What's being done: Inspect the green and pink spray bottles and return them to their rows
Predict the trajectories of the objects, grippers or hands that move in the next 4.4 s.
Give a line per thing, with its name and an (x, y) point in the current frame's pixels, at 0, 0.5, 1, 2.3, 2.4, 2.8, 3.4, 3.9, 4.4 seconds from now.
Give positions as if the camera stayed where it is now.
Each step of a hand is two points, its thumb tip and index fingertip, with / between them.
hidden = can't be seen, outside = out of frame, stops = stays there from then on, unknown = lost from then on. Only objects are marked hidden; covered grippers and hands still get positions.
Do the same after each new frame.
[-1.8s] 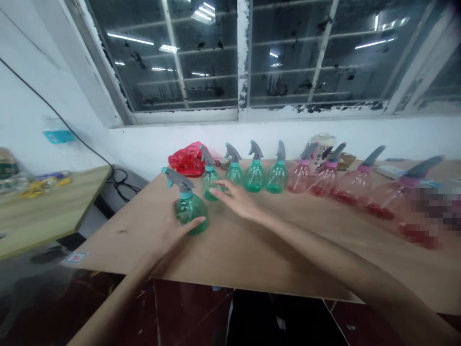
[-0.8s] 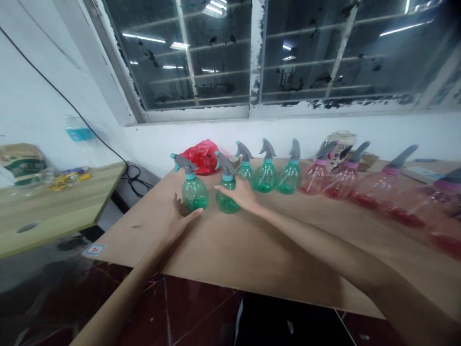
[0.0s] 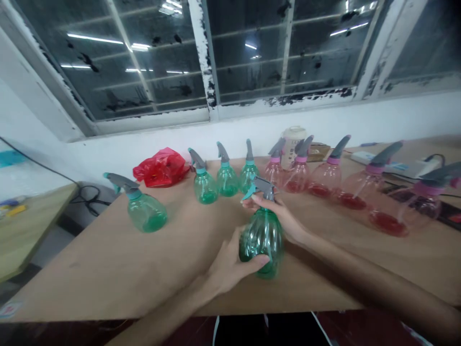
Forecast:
green spray bottle: (262, 235) (284, 222) (287, 235) (285, 254) (285, 254) (286, 249) (292, 254) (291, 249) (291, 249)
left hand: (265, 258)/(255, 231) (275, 230)/(273, 231) (241, 200)/(245, 210) (237, 197)/(234, 198) (237, 196)/(234, 198) (236, 196)/(234, 198) (233, 193)/(235, 198) (233, 194)/(238, 199) (234, 195)/(240, 200)
right hand: (255, 200)/(250, 200) (274, 193)/(267, 187) (268, 201)/(260, 201) (263, 198)/(253, 209) (263, 201)/(259, 208) (264, 196)/(255, 207) (265, 198)/(259, 207) (269, 194)/(259, 204) (268, 194)/(258, 205)

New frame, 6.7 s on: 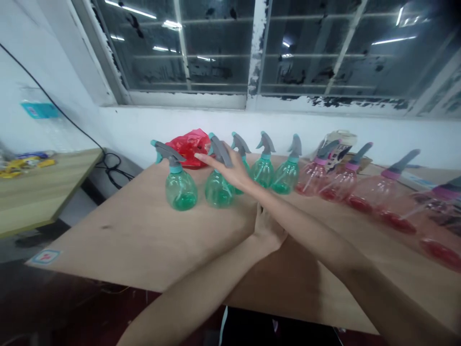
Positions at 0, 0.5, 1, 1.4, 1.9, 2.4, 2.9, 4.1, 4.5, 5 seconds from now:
green spray bottle: (219, 181) (213, 178) (211, 175) stops
green spray bottle: (241, 165) (241, 165) (241, 165) (237, 172) (272, 201) (316, 206) (318, 202) (328, 252) (327, 252) (333, 254)
right hand: (200, 156)/(205, 152) (196, 154)/(202, 156) (239, 168)/(243, 169) (229, 160)/(242, 157) (267, 191)/(273, 175) (319, 196)/(314, 171) (308, 177)/(301, 166) (308, 199)/(304, 204) (309, 193)/(299, 203) (312, 193)/(308, 203)

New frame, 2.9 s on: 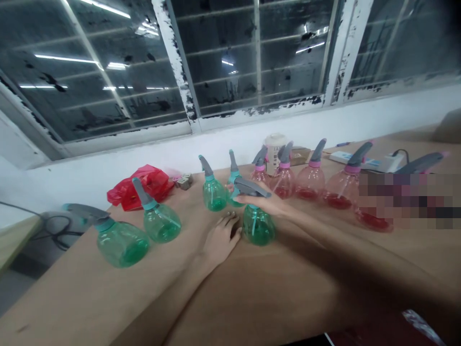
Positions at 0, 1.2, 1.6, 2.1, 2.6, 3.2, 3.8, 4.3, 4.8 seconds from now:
green spray bottle: (256, 217) (285, 259) (285, 259) (289, 260) (285, 256) stops
right hand: (235, 200)/(229, 190) (253, 214)/(252, 220) (254, 207)/(247, 221) (255, 207)/(254, 218) (256, 204)/(250, 217) (255, 207)/(256, 217) (259, 201)/(251, 215) (256, 207)/(255, 219) (257, 204)/(251, 217)

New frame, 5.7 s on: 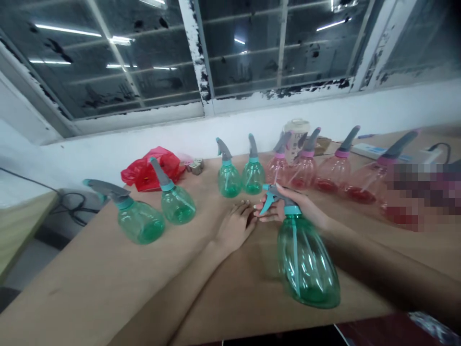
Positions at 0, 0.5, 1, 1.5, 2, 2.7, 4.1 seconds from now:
green spray bottle: (303, 250) (234, 184) (205, 185) stops
green spray bottle: (228, 174) (228, 174) (228, 174) (228, 174) (229, 177) (253, 204) (307, 256)
right hand: (274, 187)/(263, 199) (209, 150)/(208, 146) (183, 164)/(187, 159) (195, 179)/(198, 163) (226, 171)/(232, 161) (244, 201)/(253, 184) (280, 197)/(273, 207)

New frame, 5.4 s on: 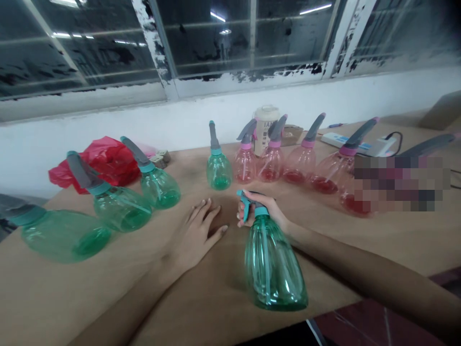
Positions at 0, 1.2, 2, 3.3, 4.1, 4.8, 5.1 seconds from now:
green spray bottle: (270, 253) (271, 247) (269, 243) (213, 191) (190, 176) (188, 172) (188, 172)
right hand: (245, 192)/(242, 202) (248, 185)/(236, 200) (247, 186)/(236, 199) (177, 148)/(180, 145) (158, 153)/(171, 148) (208, 163)/(225, 155) (204, 168)/(223, 164)

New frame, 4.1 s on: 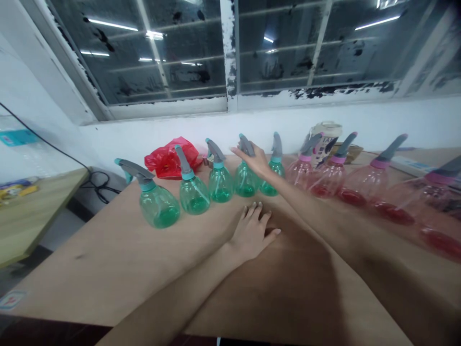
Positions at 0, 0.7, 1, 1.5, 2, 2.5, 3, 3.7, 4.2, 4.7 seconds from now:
green spray bottle: (274, 171) (274, 171) (273, 173) (316, 210) (321, 226) (332, 261) (330, 261) (342, 272) (333, 267) (334, 262)
right hand: (233, 149)/(237, 148) (271, 164)/(284, 160) (266, 168)/(280, 168) (314, 200)/(320, 180) (318, 174)/(305, 172) (313, 185)/(298, 197) (313, 185)/(298, 202) (317, 190)/(305, 209) (315, 188)/(298, 201) (312, 188)/(299, 202)

